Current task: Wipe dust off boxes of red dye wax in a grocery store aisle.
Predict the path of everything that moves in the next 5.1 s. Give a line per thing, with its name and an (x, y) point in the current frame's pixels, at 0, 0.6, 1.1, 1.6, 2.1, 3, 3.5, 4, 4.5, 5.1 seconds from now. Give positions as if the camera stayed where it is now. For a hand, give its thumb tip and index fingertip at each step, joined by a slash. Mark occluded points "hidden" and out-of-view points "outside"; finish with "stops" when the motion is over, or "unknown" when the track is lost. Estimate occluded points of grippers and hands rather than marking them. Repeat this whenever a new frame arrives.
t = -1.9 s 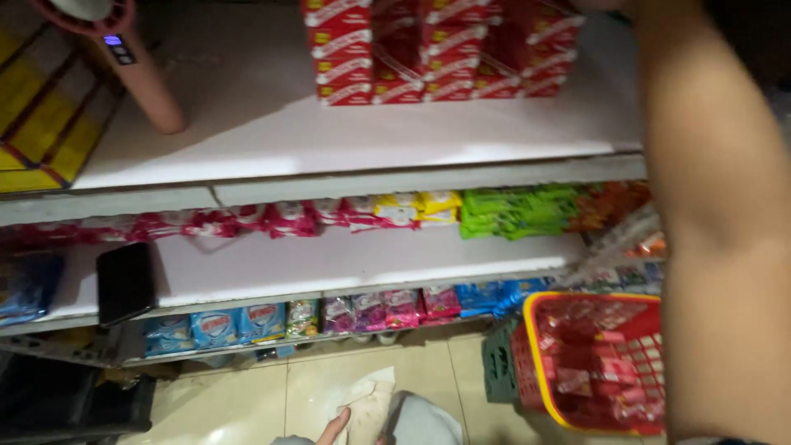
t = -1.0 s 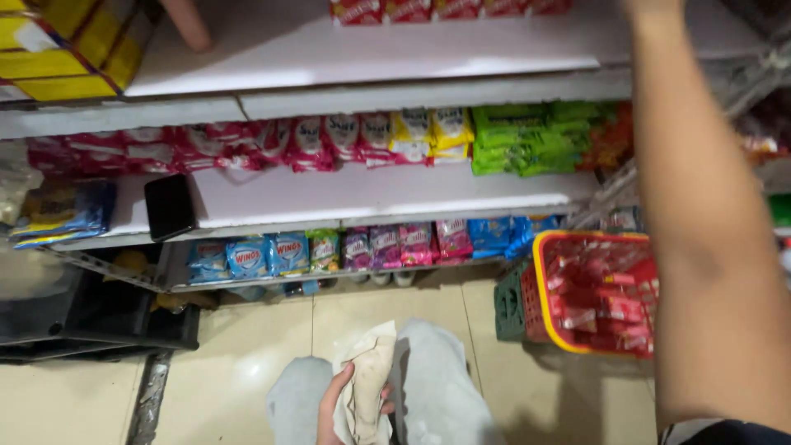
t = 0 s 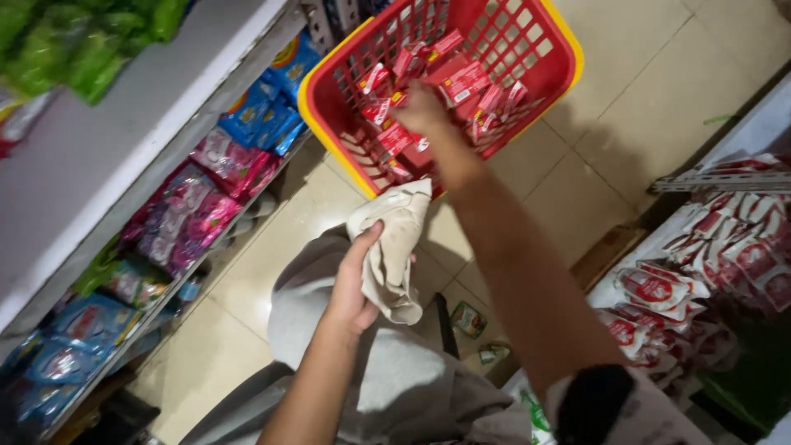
off-white cleaning cloth: (392, 251) (334, 271) (237, 442) outside outside outside outside outside outside outside
red dye wax box: (405, 126) (384, 74) (326, 352) outside outside outside outside outside outside outside
left hand: (376, 226)/(405, 229) (306, 271)/(336, 252) outside outside outside outside outside outside outside outside
right hand: (389, 111)/(409, 82) (402, 50)/(383, 39) (309, 319)/(270, 330) outside outside outside outside outside outside outside

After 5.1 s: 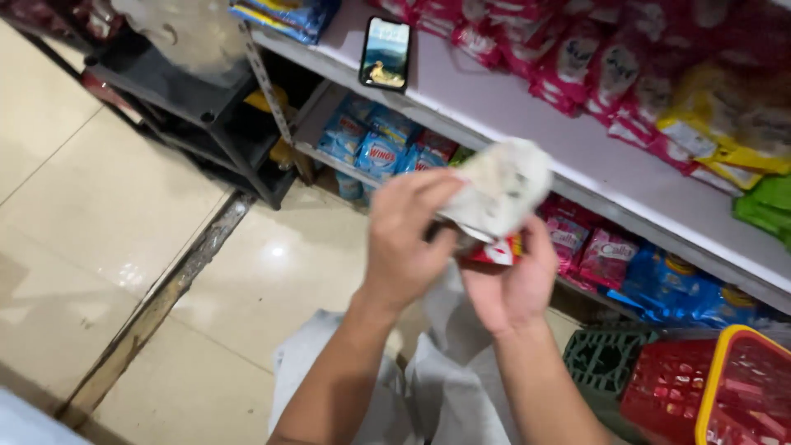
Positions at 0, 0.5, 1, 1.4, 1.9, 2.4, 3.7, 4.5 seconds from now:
off-white cleaning cloth: (497, 192) (504, 198) (531, 230) (529, 212) (510, 183) (511, 190) (515, 207) (542, 247)
red dye wax box: (494, 245) (482, 201) (498, 189) (527, 185) (505, 231) (489, 245) (505, 229) (515, 196)
left hand: (463, 237)/(464, 192) (479, 238)/(504, 202) (500, 257)/(531, 229) (488, 239)/(504, 198) (477, 216)/(494, 177) (482, 237)/(504, 195) (477, 231)/(489, 192) (507, 273)/(524, 240)
right hand: (530, 208)/(500, 176) (517, 213)/(492, 184) (531, 207)/(490, 186) (564, 202)/(520, 174) (554, 198)/(511, 164) (530, 212)/(494, 182) (545, 204)/(510, 179) (559, 203)/(506, 173)

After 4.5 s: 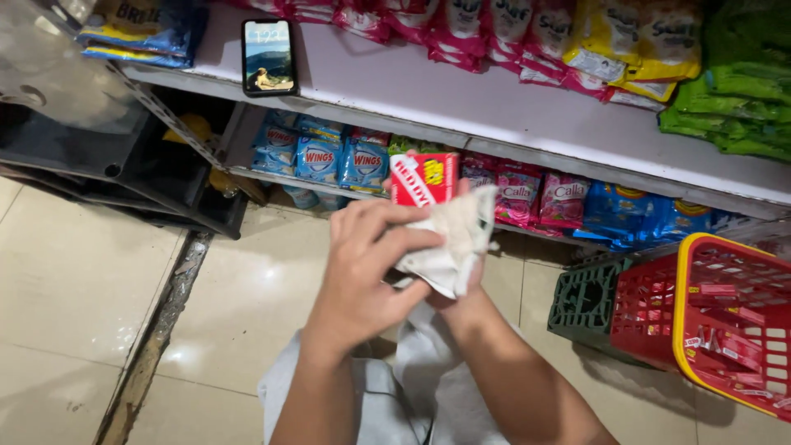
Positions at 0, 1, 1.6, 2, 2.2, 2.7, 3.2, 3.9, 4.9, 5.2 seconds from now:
off-white cleaning cloth: (452, 239) (421, 202) (415, 211) (429, 206) (411, 208) (392, 199) (400, 190) (410, 196) (410, 199) (439, 238)
red dye wax box: (425, 188) (421, 198) (422, 196) (400, 185) (430, 226) (419, 239) (409, 247) (436, 229) (426, 247) (415, 186)
left hand: (428, 273)/(430, 238) (401, 240)/(401, 197) (397, 244)/(393, 209) (424, 253)/(428, 222) (399, 242)/(394, 213) (389, 240)/(384, 211) (402, 237)/(400, 207) (399, 228)/(388, 200) (412, 243)/(402, 209) (425, 266)/(419, 236)
right hand: (470, 184)/(410, 167) (463, 196)/(425, 174) (462, 193)/(417, 176) (444, 199)/(399, 184) (459, 190)/(411, 165) (446, 196)/(397, 176) (433, 202)/(394, 184) (460, 182)/(413, 163) (446, 197)/(399, 180) (462, 202)/(421, 182)

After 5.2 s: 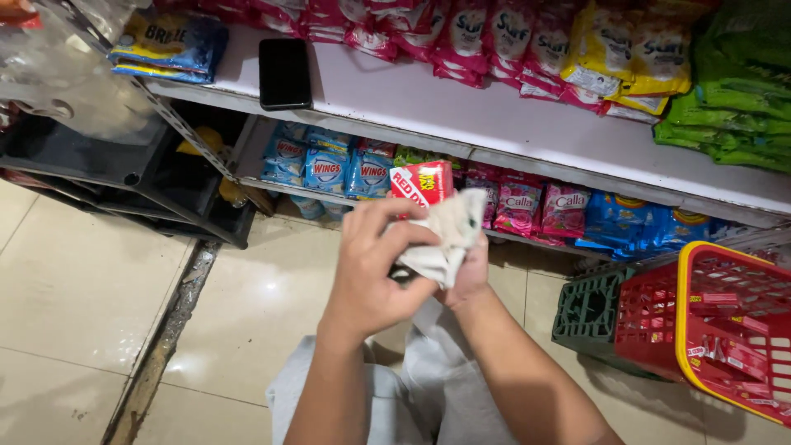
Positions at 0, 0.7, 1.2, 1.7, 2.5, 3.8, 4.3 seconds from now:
off-white cleaning cloth: (445, 237) (430, 222) (446, 223) (435, 231) (400, 189) (445, 239) (419, 208)
red dye wax box: (423, 190) (411, 186) (415, 184) (406, 193) (426, 225) (429, 191) hidden
left hand: (431, 266)/(426, 235) (426, 264)/(425, 232) (446, 263)/(442, 231) (432, 264)/(431, 234) (395, 222)/(381, 193) (431, 266)/(426, 229) (414, 240)/(388, 207)
right hand: (468, 206)/(428, 186) (447, 223)/(416, 188) (462, 205)/(431, 179) (445, 214)/(417, 193) (451, 200)/(426, 167) (447, 197)/(450, 158) (441, 214)/(435, 158)

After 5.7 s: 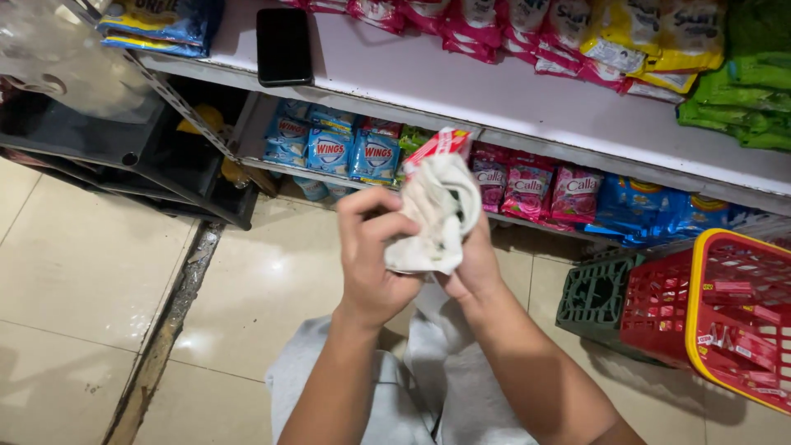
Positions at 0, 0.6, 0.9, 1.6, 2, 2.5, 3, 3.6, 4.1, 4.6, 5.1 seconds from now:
off-white cleaning cloth: (434, 215) (391, 191) (454, 210) (426, 219) (422, 229) (416, 232) (404, 229) (400, 244) (376, 240) (354, 207) (350, 186)
red dye wax box: (438, 156) (469, 163) (419, 178) hidden hidden hidden hidden (383, 206) (371, 210) (398, 232) (401, 209)
left hand: (442, 252)/(418, 224) (416, 227)/(371, 200) (423, 241)/(434, 210) (412, 239)/(419, 229) (441, 234)/(430, 230) (432, 245)/(418, 233) (402, 224)/(388, 216) (392, 236)/(383, 231) (362, 234)/(356, 226) (327, 206)/(330, 196) (357, 180)/(338, 166)
right hand: (456, 185)/(427, 171) (452, 189)/(476, 150) (424, 210)/(438, 174) (408, 223)/(416, 188) (393, 236)/(399, 195) (391, 239)/(398, 197) (391, 234)/(388, 202) (381, 248)/(380, 203) (386, 245)/(383, 203) (387, 251)/(391, 188) (393, 231)/(404, 189)

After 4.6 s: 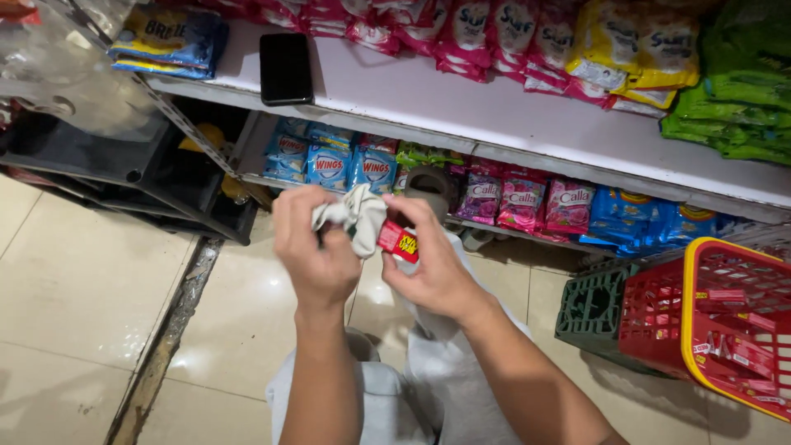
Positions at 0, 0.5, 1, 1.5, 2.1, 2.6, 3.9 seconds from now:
off-white cleaning cloth: (353, 216) (349, 196) (372, 228) (372, 229) (369, 228) (364, 230) (350, 229)
red dye wax box: (397, 240) (399, 217) (410, 233) (405, 230) (400, 230) (399, 235) (391, 241)
left hand: (327, 216)/(330, 206) (356, 190)/(337, 176) (400, 237)/(383, 214) (380, 218)/(366, 208) (389, 222)/(367, 216) (387, 222)/(363, 222) (358, 208)/(339, 217)
right hand: (386, 259)/(389, 198) (392, 239)/(402, 198) (394, 251)/(391, 216) (394, 245)/(399, 213) (393, 243)/(390, 211) (387, 243)/(386, 217) (387, 255)/(381, 223)

